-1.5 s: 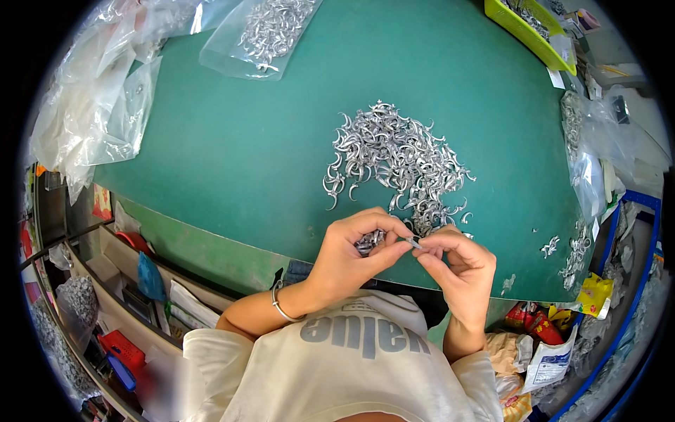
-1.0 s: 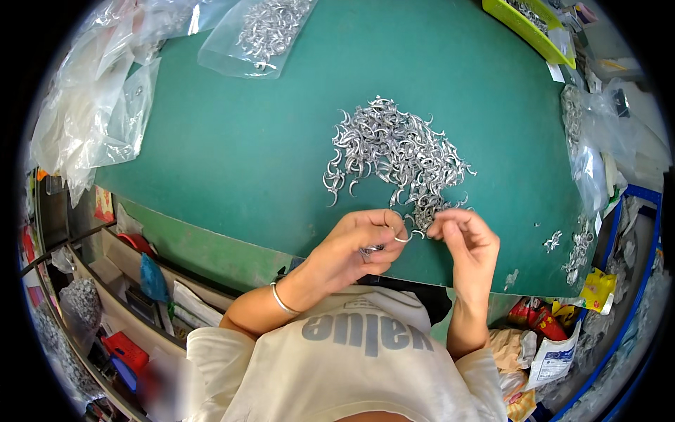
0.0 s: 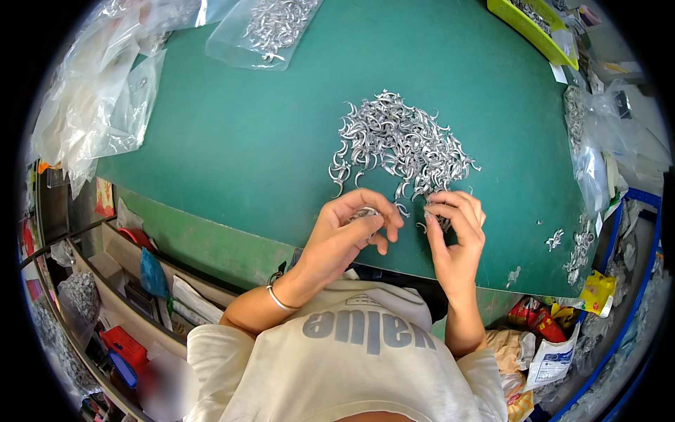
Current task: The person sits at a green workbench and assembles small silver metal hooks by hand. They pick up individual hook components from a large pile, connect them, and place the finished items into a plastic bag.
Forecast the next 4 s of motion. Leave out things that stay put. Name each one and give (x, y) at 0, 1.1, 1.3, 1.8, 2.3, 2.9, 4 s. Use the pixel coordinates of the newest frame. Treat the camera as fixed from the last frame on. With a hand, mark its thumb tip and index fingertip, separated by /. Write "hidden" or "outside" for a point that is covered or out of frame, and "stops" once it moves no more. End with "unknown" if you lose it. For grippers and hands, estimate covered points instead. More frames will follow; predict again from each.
handful of silver hooks: (365, 215) (389, 240) (386, 240) (390, 248) (389, 234) (376, 239) (384, 224)
small silver metal hook: (428, 210) (432, 236) (436, 241) (435, 251) (424, 241) hidden hidden
left hand: (385, 216)/(388, 214) (424, 252)/(425, 245) (423, 250)/(420, 244) (427, 259)/(432, 251) (412, 248)/(419, 243) (392, 213)/(409, 215) (411, 221)/(423, 209)
right hand: (429, 217)/(431, 211) (432, 250)/(426, 243) (436, 252)/(430, 246) (429, 260)/(424, 252) (440, 248)/(436, 238) (448, 205)/(453, 199) (450, 214)/(450, 209)

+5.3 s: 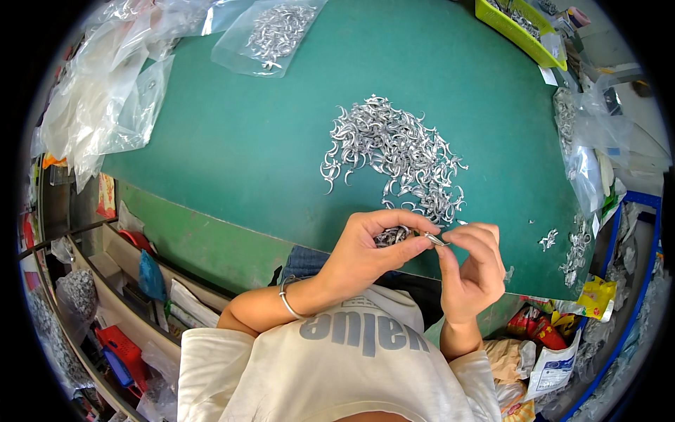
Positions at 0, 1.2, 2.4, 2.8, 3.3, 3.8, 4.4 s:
handful of silver hooks: (393, 236) (391, 218) (393, 242) (393, 242) (383, 226) (397, 231) (400, 235)
small silver metal hook: hidden (440, 214) (428, 228) hidden hidden hidden hidden
small silver metal hook: hidden hidden hidden hidden (458, 195) (436, 230) (436, 238)
left hand: (424, 241)/(431, 232) (417, 217)/(427, 209) (415, 218)/(420, 229) (411, 218)/(414, 237) (412, 220)/(424, 224) (426, 235)/(430, 227) (427, 241)/(432, 234)
right hand: (437, 244)/(448, 235) (441, 223)/(443, 212) (458, 192)/(463, 177) (432, 200)/(437, 185) (460, 205)/(461, 200) (439, 234)/(446, 226) (436, 240)/(450, 227)

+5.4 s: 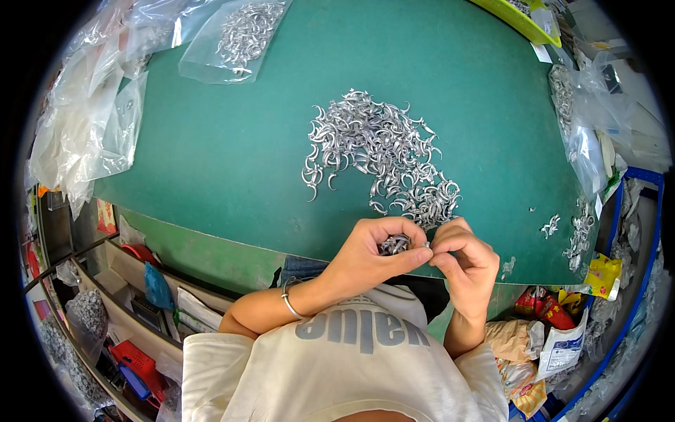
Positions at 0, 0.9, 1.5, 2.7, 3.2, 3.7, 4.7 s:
handful of silver hooks: (393, 245) (383, 227) (392, 228) (399, 243) (400, 244) (395, 245) (394, 242)
small silver metal hook: hidden (450, 186) (438, 226) (449, 248) (450, 249) (445, 249) (437, 244)
left hand: (423, 255)/(423, 252) (411, 226)/(422, 226) (429, 231)/(436, 220) (436, 253)/(443, 245) (436, 256)/(442, 249) (438, 263)/(442, 245) (434, 255)/(437, 243)
right hand: (424, 259)/(434, 252) (451, 195)/(455, 191) (436, 236)/(442, 229) (439, 254)/(453, 245) (439, 253)/(453, 247) (449, 255)/(447, 247) (455, 250)/(440, 267)

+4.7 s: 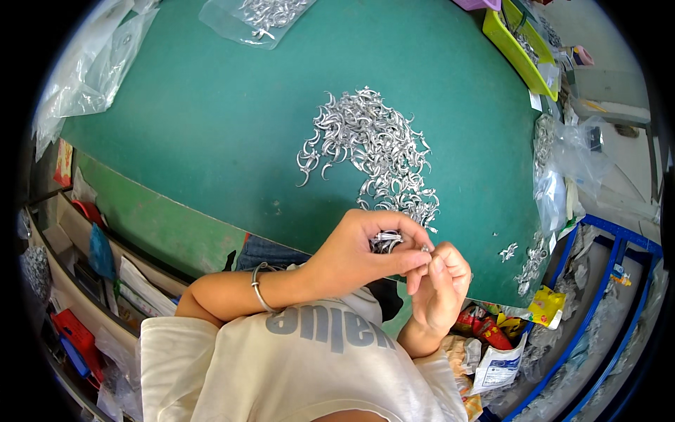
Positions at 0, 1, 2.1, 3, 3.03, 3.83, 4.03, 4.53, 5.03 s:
large pile of silver hooks: (374, 143) (374, 143) (374, 143) (374, 143) (374, 143) (374, 143) (374, 143) (380, 145) (393, 114)
small clear plastic bag of hooks: (257, 17) (257, 17) (257, 17) outside outside outside outside outside outside
handful of silver hooks: (385, 242) (350, 260) (259, 182) hidden hidden hidden hidden hidden hidden
small silver metal hook: (426, 249) (366, 240) hidden hidden hidden hidden hidden hidden hidden
left hand: (423, 258)/(426, 248) (366, 239)/(390, 232) (247, 158)/(263, 149) (261, 1)/outside (258, 4)/outside outside outside (336, 155)/(341, 110) (379, 129)/(402, 103)
right hand: (441, 257)/(424, 271) (415, 211)/(425, 200) (366, 210)/(417, 176) (365, 223)/(400, 190) (364, 224)/(399, 190) (365, 222)/(395, 192) (365, 223)/(397, 191) (358, 214)/(419, 170) (379, 147)/(409, 114)

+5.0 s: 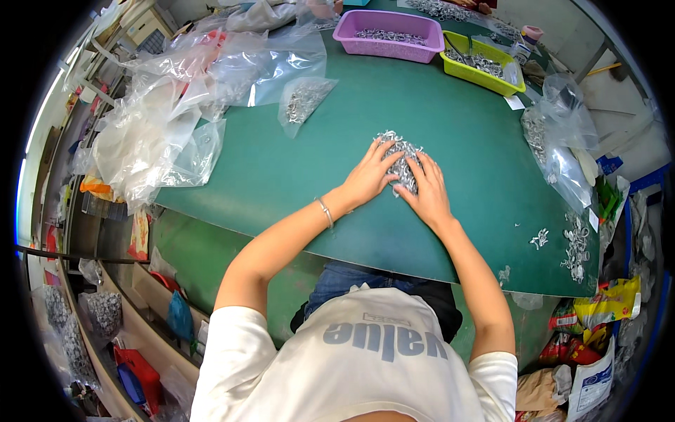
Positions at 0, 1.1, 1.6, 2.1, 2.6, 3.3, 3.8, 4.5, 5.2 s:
large pile of silver hooks: (401, 164) (395, 164) (394, 177) stops
small silver metal hook: hidden hidden hidden hidden hidden (432, 245) (435, 247) (402, 235) hidden
left hand: (394, 176)/(401, 153) (390, 209)/(403, 189) (344, 200)/(356, 190) (370, 229)/(381, 211) (432, 254)/(441, 237) (430, 247)/(435, 235) (428, 247)/(434, 242) (398, 225)/(402, 231) (448, 254)/(456, 242)
right hand: (397, 188)/(409, 159) (405, 238)/(403, 211) (443, 196)/(445, 188) (456, 206)/(451, 203) (433, 242)/(437, 233) (436, 250)/(441, 244) (439, 253)/(444, 247) (512, 233)/(516, 227) (465, 251)/(471, 245)

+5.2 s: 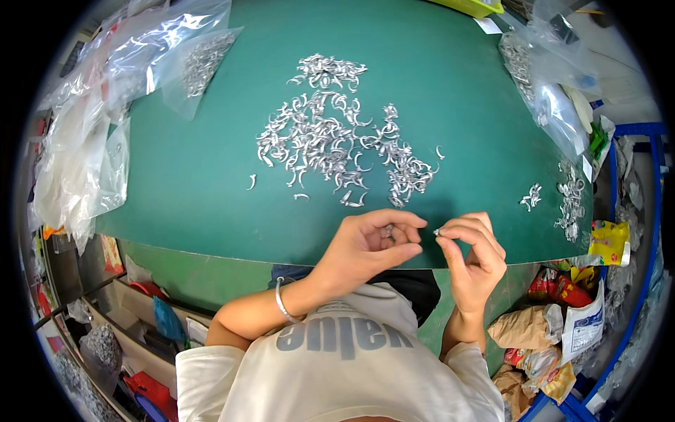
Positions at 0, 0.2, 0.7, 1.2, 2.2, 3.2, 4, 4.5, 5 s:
small silver metal hook: (438, 232) (424, 242) (428, 251) (425, 258) (512, 202) stops
small silver metal hook: (439, 152) (439, 152) (439, 152) (439, 152) (437, 149) (389, 237) hidden hidden hidden
small silver metal hook: hidden hidden hidden hidden hidden hidden (436, 183) (402, 229) (389, 230)
left hand: (413, 247)/(423, 227) (416, 249)/(424, 237) (412, 257)/(422, 245) (410, 266)/(421, 251) (397, 235)/(403, 236) (380, 236)/(389, 236) (385, 229)/(395, 219) (391, 233)/(395, 226) (381, 216)/(393, 225)
right hand: (438, 238)/(446, 231) (423, 245)/(432, 236) (426, 253)/(436, 245) (426, 255)/(435, 250) (447, 158)/(451, 151) (396, 242)/(400, 227) (439, 189)/(444, 180) (401, 236)/(403, 221) (423, 207)/(425, 198)

